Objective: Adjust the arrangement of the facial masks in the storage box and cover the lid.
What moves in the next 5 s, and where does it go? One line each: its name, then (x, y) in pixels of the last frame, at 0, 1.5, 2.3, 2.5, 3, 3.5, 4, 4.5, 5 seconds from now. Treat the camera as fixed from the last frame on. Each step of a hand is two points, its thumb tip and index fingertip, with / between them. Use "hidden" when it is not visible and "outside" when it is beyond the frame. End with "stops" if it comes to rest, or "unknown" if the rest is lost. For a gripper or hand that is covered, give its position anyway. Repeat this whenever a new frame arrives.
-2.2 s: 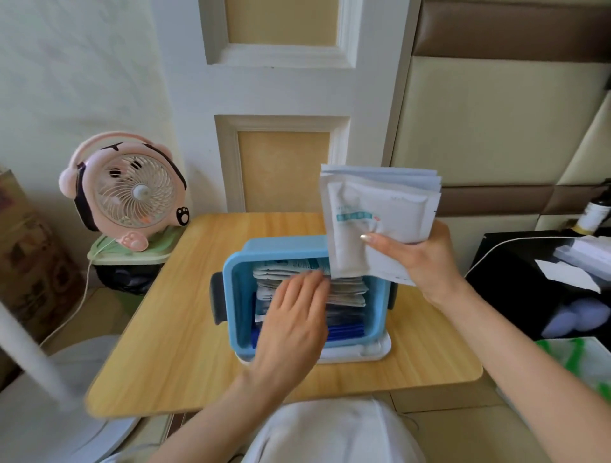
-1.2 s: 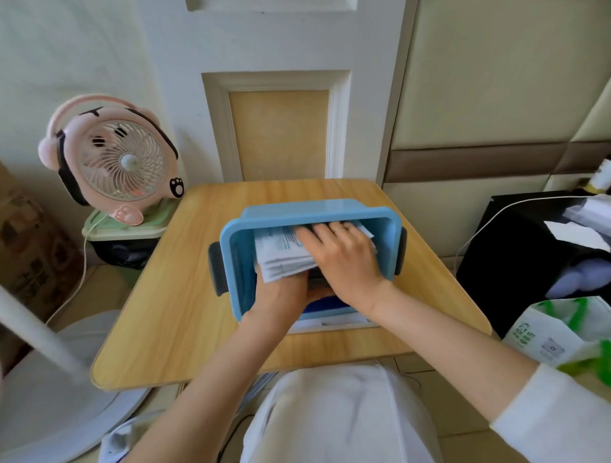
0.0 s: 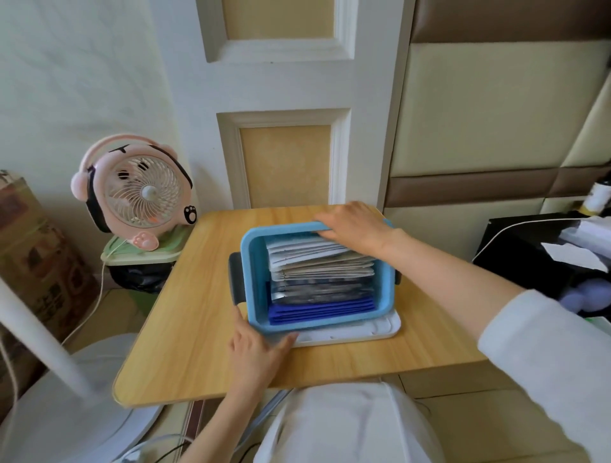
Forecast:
blue storage box: (318, 277) (359, 247) (354, 241) (357, 244) stops
bunch of assorted facial mask packets: (320, 289) (348, 245) (344, 242) (345, 245) (344, 261) (346, 263) (341, 262) (343, 265) (342, 251)
left hand: (296, 330)/(239, 308) (379, 296)/(404, 268) (396, 270)/(390, 227) (394, 260)/(398, 224) (381, 200)/(382, 206) (407, 213)/(387, 207) (366, 240)/(384, 210) (391, 239)/(382, 209) (394, 268)/(396, 231)
right hand: (316, 228)/(317, 220) (397, 244)/(393, 246) (393, 225)/(389, 240) (394, 227)/(394, 242) (395, 233)/(390, 246) (395, 235)/(389, 245) (392, 241)/(385, 239) (390, 249)/(386, 237) (389, 265)/(383, 237)

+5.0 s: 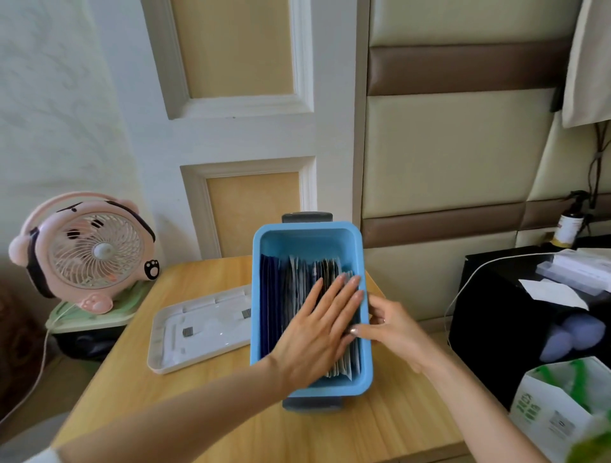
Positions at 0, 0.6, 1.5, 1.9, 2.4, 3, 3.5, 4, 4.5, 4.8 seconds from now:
blue storage box: (311, 308) (306, 305) (340, 341) (331, 350) (327, 342) (329, 343) (329, 342) (329, 342) (330, 342) (311, 334)
bunch of assorted facial mask packets: (302, 310) (298, 310) (330, 315) (330, 315) (330, 315) (319, 318) (320, 316) (320, 318) (296, 327) (296, 327)
left hand: (354, 332)/(354, 288) (333, 337)/(333, 298) (274, 354)/(279, 356) (269, 312)/(259, 305) (255, 310)/(254, 288) (342, 330)/(328, 294) (340, 315)/(318, 282) (330, 283)/(309, 252) (252, 294)/(258, 286) (255, 371)/(253, 356)
right hand: (348, 329)/(341, 296) (345, 322)/(342, 299) (395, 299)/(390, 278) (353, 300)/(384, 283) (349, 278)/(348, 293) (357, 280)/(358, 295) (365, 274)/(353, 293) (354, 276)/(350, 296) (391, 325)/(399, 296) (336, 248)/(314, 213)

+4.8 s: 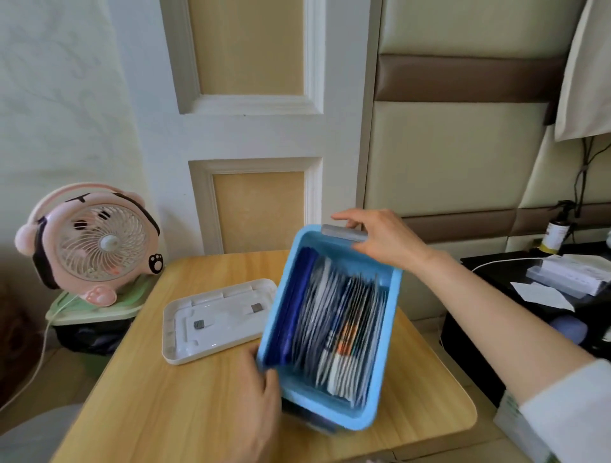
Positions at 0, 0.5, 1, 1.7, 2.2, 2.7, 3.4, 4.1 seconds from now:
bunch of assorted facial mask packets: (325, 325) (325, 325) (334, 324) (329, 337) (328, 337) (331, 344) (332, 340) (325, 340)
left hand: (276, 361)/(273, 347) (314, 404)/(303, 354) (379, 393)/(396, 349) (321, 305)/(328, 286) (303, 289)/(320, 272) (372, 302)/(343, 274) (363, 280)/(354, 294) (300, 276)/(311, 264)
right hand: (354, 245)/(333, 211) (359, 246)/(357, 234) (364, 240)/(358, 247) (366, 235)/(357, 237) (371, 239)/(358, 248) (371, 240)/(362, 252) (380, 238)/(375, 230) (383, 241)/(375, 246)

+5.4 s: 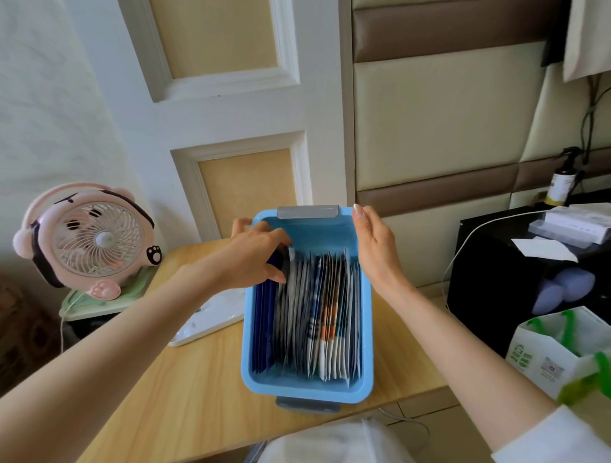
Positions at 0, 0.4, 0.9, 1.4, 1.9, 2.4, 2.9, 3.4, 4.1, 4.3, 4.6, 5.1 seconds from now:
left hand: (289, 274)/(293, 238) (291, 280)/(295, 234) (290, 255)/(271, 269) (317, 260)/(289, 263) (317, 251)/(299, 253) (308, 309)/(275, 280) (283, 302)/(269, 290) (303, 278)/(301, 318) (302, 299)/(300, 318) (307, 300)/(286, 323) (320, 308)/(302, 263) (362, 325)/(354, 277)

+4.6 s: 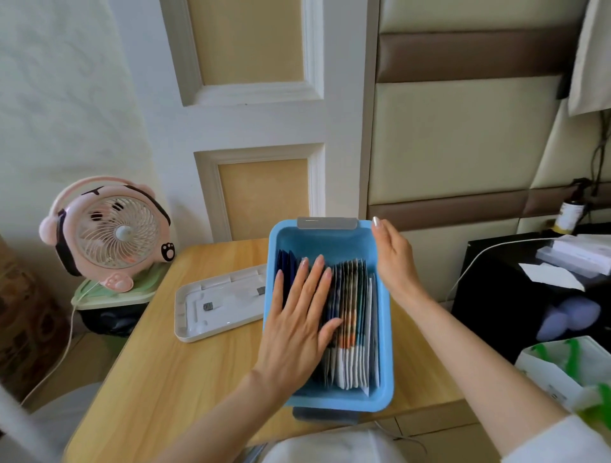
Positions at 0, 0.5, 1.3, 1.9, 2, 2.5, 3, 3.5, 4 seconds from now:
stack of white facial mask packets: (372, 330) (372, 330) (372, 330) (372, 330) (372, 330) (372, 330) (372, 330) (318, 322) (304, 311)
bunch of assorted facial mask packets: (321, 318) (320, 318) (317, 316) (317, 318) (317, 317) (317, 316) (314, 298) stops
left hand: (338, 314)/(323, 270) (378, 334)/(372, 287) (350, 324)/(353, 307) (353, 302)/(355, 303) (353, 301)/(355, 303) (370, 303)/(353, 310) (355, 318)/(351, 318) (312, 340)/(305, 347) (301, 353)/(288, 356)
right hand: (375, 221)/(366, 240) (372, 221)/(360, 233) (373, 220)/(359, 228) (374, 221)/(367, 241) (373, 221)/(366, 240) (374, 221)/(366, 240) (398, 264)/(395, 285) (341, 324)/(340, 326) (347, 330)/(348, 331)

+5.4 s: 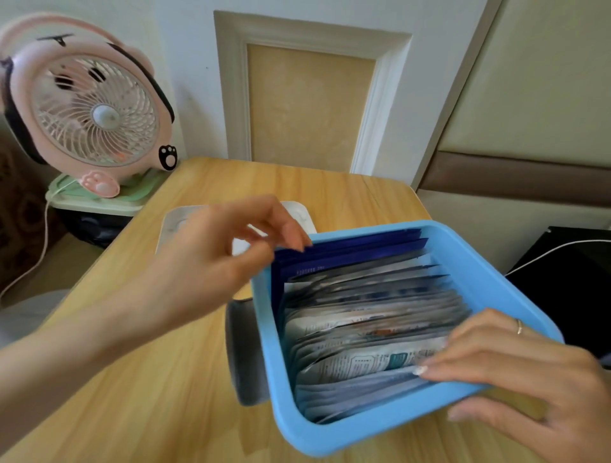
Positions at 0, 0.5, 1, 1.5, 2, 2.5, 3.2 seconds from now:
blue storage box: (387, 334) (387, 334) (357, 336) (344, 393) (344, 393) (343, 393) (300, 332)
white box lid with grey handle: (236, 239) (239, 240) (224, 157) (371, 253) (337, 302) (343, 309) (304, 258)
stack of white facial mask packets: (363, 387) (382, 401) (382, 401) hidden hidden hidden hidden
left hand: (275, 244)/(307, 251) (218, 287)/(197, 240) (175, 170)/(152, 159) (309, 138)/(302, 157) (284, 227)/(272, 254) (244, 326)/(208, 288) (186, 280)/(192, 232)
right hand: (436, 404)/(416, 368) (482, 295)/(473, 251) (464, 314)/(458, 257) outside/(530, 142) (438, 255)/(426, 264) (463, 293)/(447, 284) (410, 262)/(414, 231)

